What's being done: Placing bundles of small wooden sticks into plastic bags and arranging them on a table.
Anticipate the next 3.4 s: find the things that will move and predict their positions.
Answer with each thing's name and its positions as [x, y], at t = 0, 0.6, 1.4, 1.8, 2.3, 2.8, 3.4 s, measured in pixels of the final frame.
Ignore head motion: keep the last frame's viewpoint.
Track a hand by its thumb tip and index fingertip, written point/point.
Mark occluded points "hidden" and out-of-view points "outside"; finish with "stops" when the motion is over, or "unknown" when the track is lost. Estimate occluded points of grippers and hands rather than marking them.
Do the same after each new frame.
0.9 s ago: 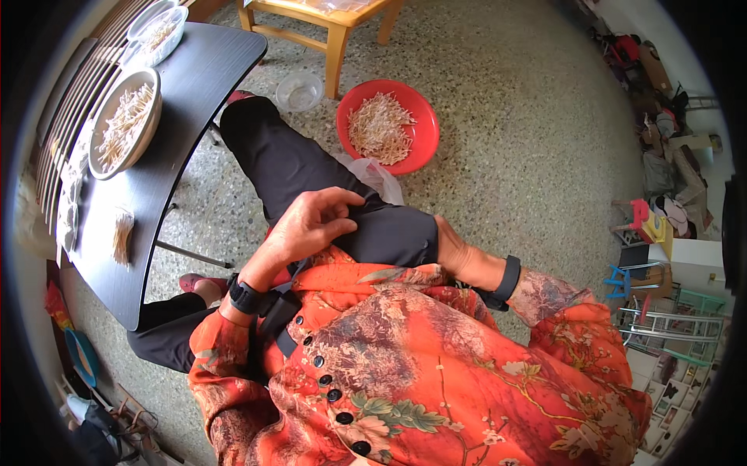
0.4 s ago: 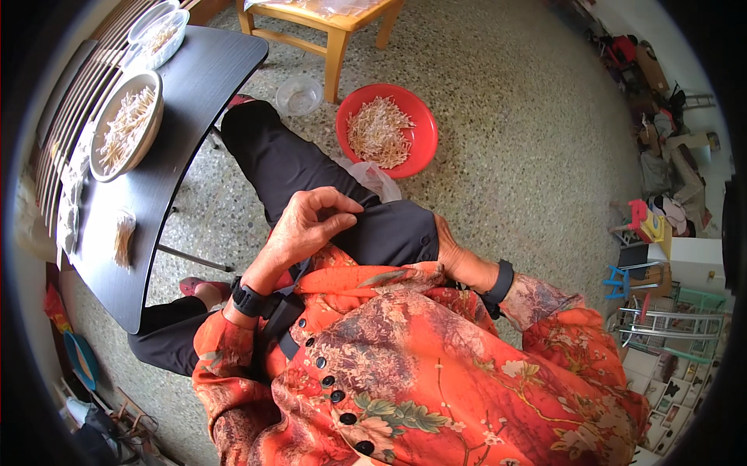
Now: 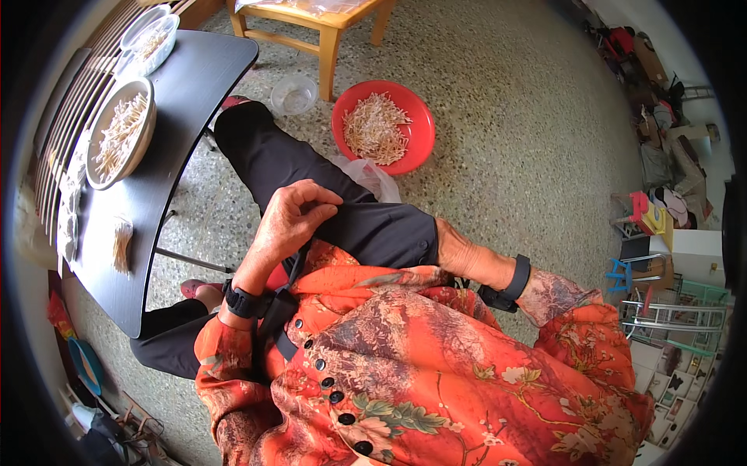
crumpled beige tissue: hidden [434, 231] [394, 152] [204, 193] [134, 243] [145, 243] [119, 243]
left hand: [333, 212]/[338, 205] [353, 236]/[381, 212] [350, 237]/[355, 210] [226, 220]/[216, 188] [121, 249]/[124, 240] [121, 254]/[125, 238] [106, 269]/[101, 257]
right hand: [408, 253]/[399, 233] [438, 218]/[429, 210] [401, 153]/[393, 145] [194, 187]/[215, 178] [129, 194]/[143, 187] [147, 228]/[160, 221] [122, 238]/[133, 223]

